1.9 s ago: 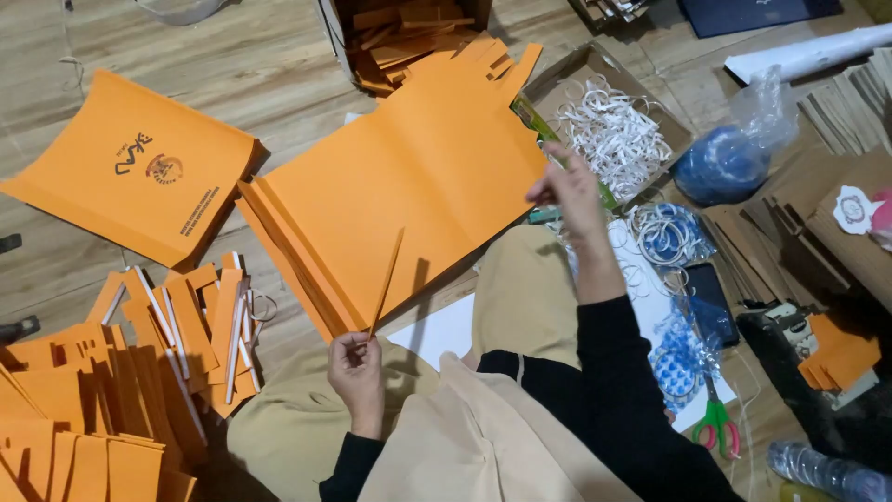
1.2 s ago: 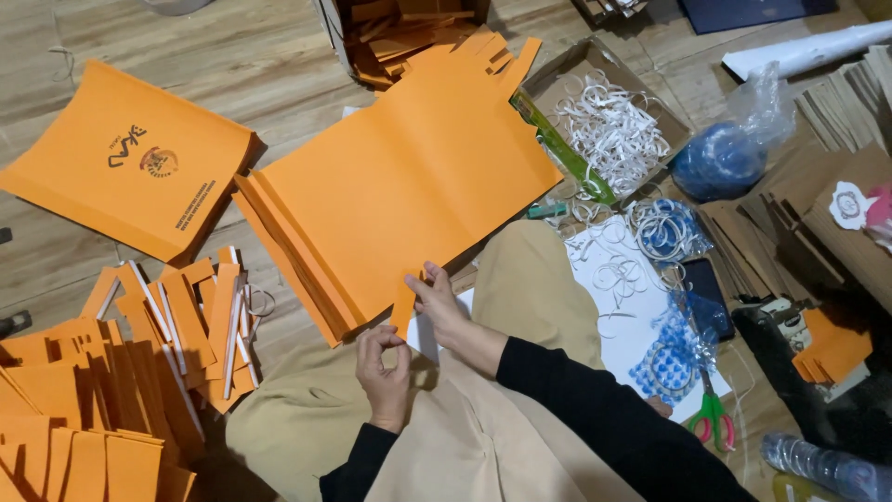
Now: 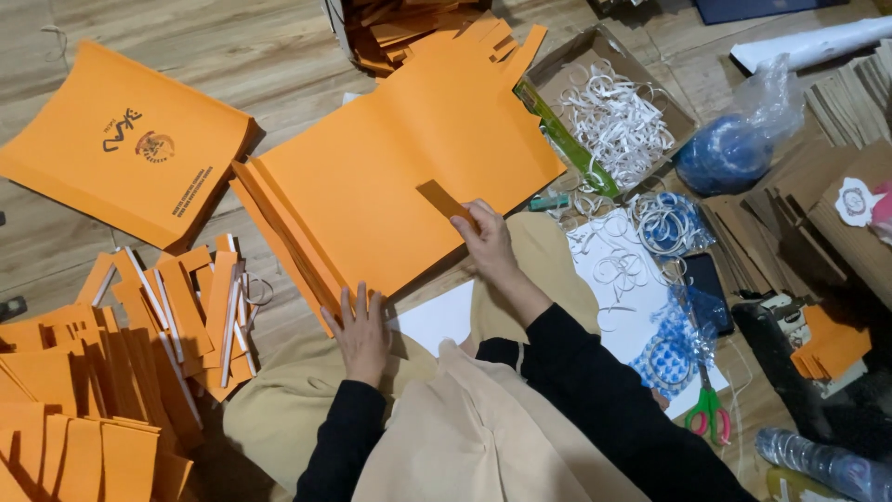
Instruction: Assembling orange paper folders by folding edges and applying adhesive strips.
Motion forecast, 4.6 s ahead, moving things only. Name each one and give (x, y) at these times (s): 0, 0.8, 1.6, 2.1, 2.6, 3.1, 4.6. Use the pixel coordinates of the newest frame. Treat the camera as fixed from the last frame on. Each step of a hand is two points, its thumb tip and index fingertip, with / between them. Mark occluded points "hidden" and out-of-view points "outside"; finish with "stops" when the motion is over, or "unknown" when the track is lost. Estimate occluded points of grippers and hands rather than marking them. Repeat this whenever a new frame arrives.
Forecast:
orange adhesive paper strip: (450, 208) (454, 229) (408, 260) (406, 267) stops
left hand: (383, 331)/(378, 295) (368, 298)/(367, 272) (342, 298)/(329, 278) (347, 297)/(335, 276) (348, 298)/(335, 276) (347, 299)/(334, 274) (390, 308)/(390, 287)
right hand: (451, 217)/(449, 219) (446, 225)/(444, 223) (395, 272)/(395, 260) (393, 283)/(390, 271) (397, 281)/(394, 270) (396, 280)/(394, 268) (412, 275)/(415, 259)

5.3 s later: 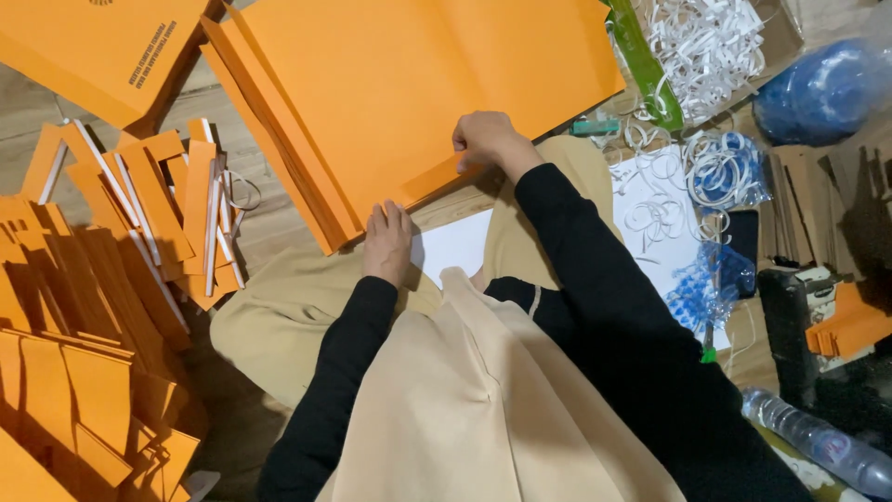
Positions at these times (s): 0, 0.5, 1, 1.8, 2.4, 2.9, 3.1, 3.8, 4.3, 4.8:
orange paper folder with printed logo: (432, 81) (432, 81) (432, 81) (432, 81) (432, 81) (432, 81) (432, 81) (439, 74) (438, 56) (444, 45)
orange adhesive paper strip: (453, 170) (449, 165) (445, 166) (482, 173) (615, 224) (564, 237) (554, 256) (561, 320) (426, 259) (431, 236)
left hand: (396, 229)/(399, 208) (395, 229)/(398, 207) (395, 229)/(398, 206) (405, 224)/(414, 197) (413, 219)/(415, 199) (393, 227)/(389, 228) (387, 232)/(382, 235) (388, 231)/(346, 186) (385, 222)/(366, 204) (371, 218)/(344, 171)
right hand: (462, 169)/(466, 158) (463, 172)/(466, 158) (462, 172)/(462, 157) (449, 157)/(446, 154) (441, 231)/(436, 203) (462, 217)/(461, 192) (472, 210)/(473, 185) (470, 194)/(478, 188) (471, 189)/(476, 187) (473, 180)/(479, 157)

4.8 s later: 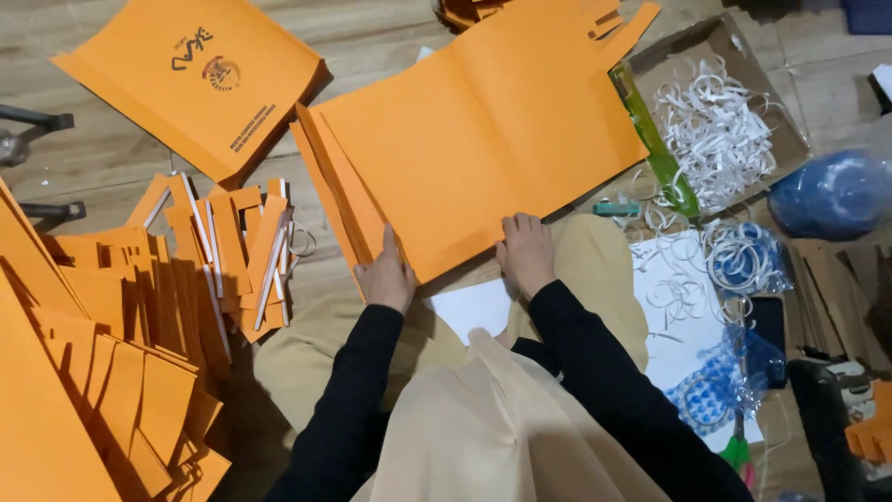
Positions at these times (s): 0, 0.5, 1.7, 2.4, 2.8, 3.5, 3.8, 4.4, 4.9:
orange paper folder with printed logo: (481, 132) (479, 149) (480, 156) (477, 156) (480, 148) stops
orange adhesive paper strip: (467, 247) (433, 272) (490, 269) stops
orange adhesive paper strip: (268, 240) (268, 240) (237, 234) (237, 210) (421, 285) (430, 270) (430, 254) (425, 251) (444, 250)
white tape backing strip: hidden hidden hidden hidden hidden (435, 277) (414, 280) (426, 304) (493, 246)
left hand: (404, 269)/(386, 227) (355, 268)/(329, 252) (225, 239)/(233, 258) (252, 242)/(242, 244) (410, 312)/(401, 294) (389, 297)/(383, 300) (390, 291)/(388, 296) (398, 281)/(398, 282) (402, 283)/(405, 284)
right hand: (498, 243)/(505, 224) (462, 294)/(450, 267) (460, 279)/(451, 261) (460, 283)/(452, 258) (422, 264)/(424, 263) (460, 238)/(460, 235) (431, 269)/(428, 262) (405, 294)/(405, 285) (419, 292)/(417, 284)

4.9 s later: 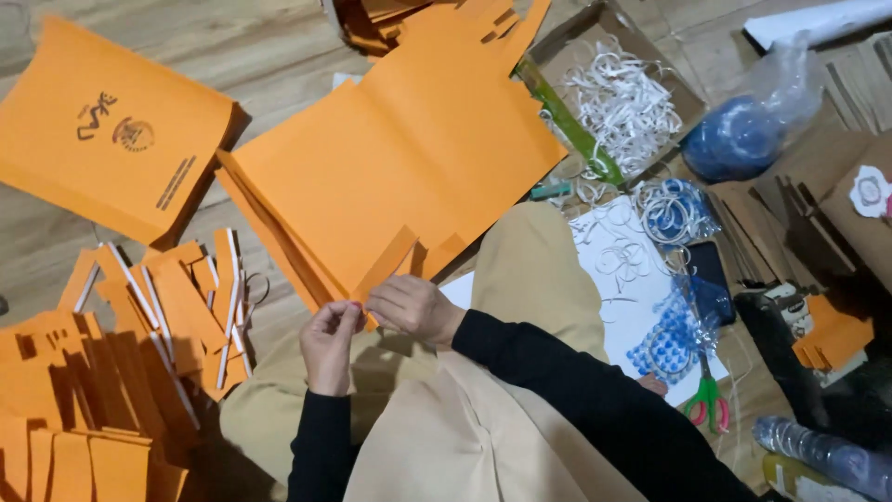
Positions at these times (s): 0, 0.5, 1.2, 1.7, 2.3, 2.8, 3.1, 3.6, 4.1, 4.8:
orange adhesive paper strip: (385, 265) (273, 264) (329, 273) (335, 232) (316, 151) (302, 150) (296, 146) (297, 146) (296, 138) (321, 141)
white tape backing strip: (432, 251) (486, 178) hidden hidden hidden hidden hidden hidden hidden hidden
left hand: (356, 306)/(359, 306) (242, 328)/(241, 329) (290, 318)/(283, 319) (310, 252)/(303, 247) (258, 182)/(227, 165) (311, 193)/(280, 168) (321, 196)/(281, 166) (318, 196)/(270, 165) (317, 193)/(274, 166) (320, 186)/(281, 156)
right hand: (368, 311)/(365, 303) (527, 167)/(527, 166) (371, 260)/(358, 242) (337, 223)/(336, 217) (310, 147)/(308, 142) (289, 148)/(290, 143) (284, 147)/(285, 144) (283, 144)/(289, 143) (282, 143)/(285, 143) (290, 148)/(295, 143)

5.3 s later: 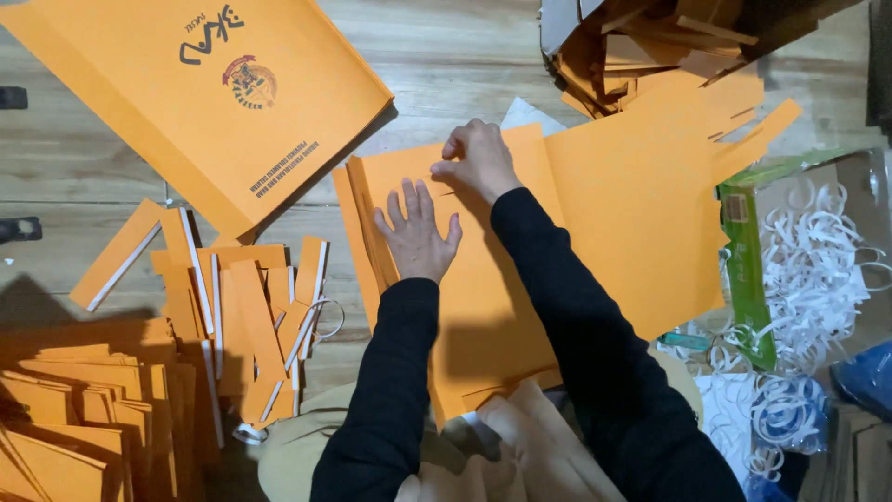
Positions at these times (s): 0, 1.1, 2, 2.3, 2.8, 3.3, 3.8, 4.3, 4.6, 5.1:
orange paper folder with printed logo: (560, 244) (560, 244) (560, 244) (560, 244) (559, 235) (554, 241) (563, 241) (571, 240) (586, 260) (581, 271)
orange adhesive paper strip: (463, 177) (472, 170) (477, 174) (484, 175) (485, 196) stops
left hand: (453, 217)/(421, 184) (454, 212)/(420, 180) (456, 214)/(436, 170) (455, 212)/(426, 168) (449, 224)/(412, 181) (442, 371)/(406, 333) (442, 400)/(403, 363) (435, 406)/(399, 366) (450, 408)/(418, 368) (427, 368)/(417, 377)
right hand: (436, 173)/(452, 159) (501, 152)/(512, 155) (474, 166)/(480, 120) (468, 206)/(486, 157) (512, 313)/(536, 260) (647, 281)/(634, 285) (672, 269)/(662, 273) (672, 275)/(667, 286) (674, 296)/(684, 293) (678, 346)/(667, 348)

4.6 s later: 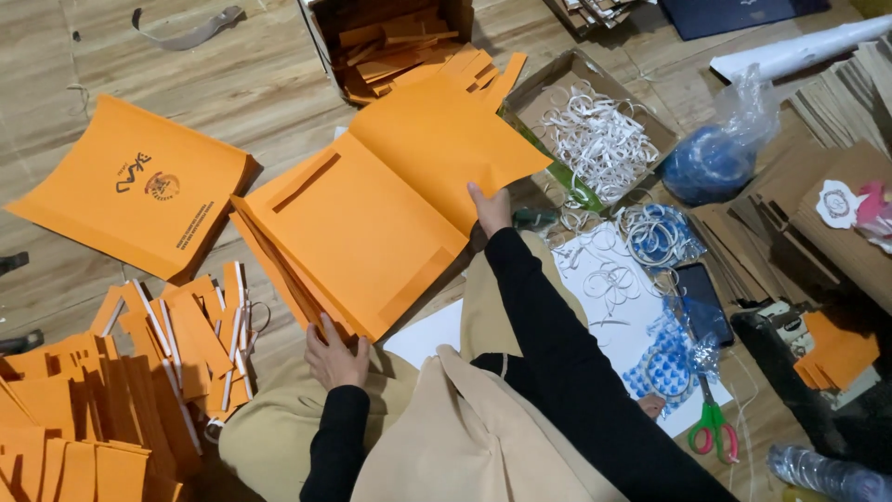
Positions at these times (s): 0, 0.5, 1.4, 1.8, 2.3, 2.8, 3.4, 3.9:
orange paper folder with printed logo: (404, 188) (408, 199) (404, 182) (398, 180) (338, 205) (350, 216) (355, 229) (356, 233)
left hand: (363, 338)/(321, 313) (340, 321)/(332, 329) (346, 294)/(336, 289) (338, 297)/(307, 226) (319, 264)/(286, 197) (314, 277)/(290, 235) (321, 271)/(301, 233) (334, 282)/(303, 234)
right hand: (456, 175)/(489, 182) (479, 204)/(499, 222) (490, 202)/(499, 196) (467, 237)/(480, 221) (405, 266)/(383, 249) (433, 289)/(400, 269) (384, 320)/(356, 295) (388, 329)/(353, 302)

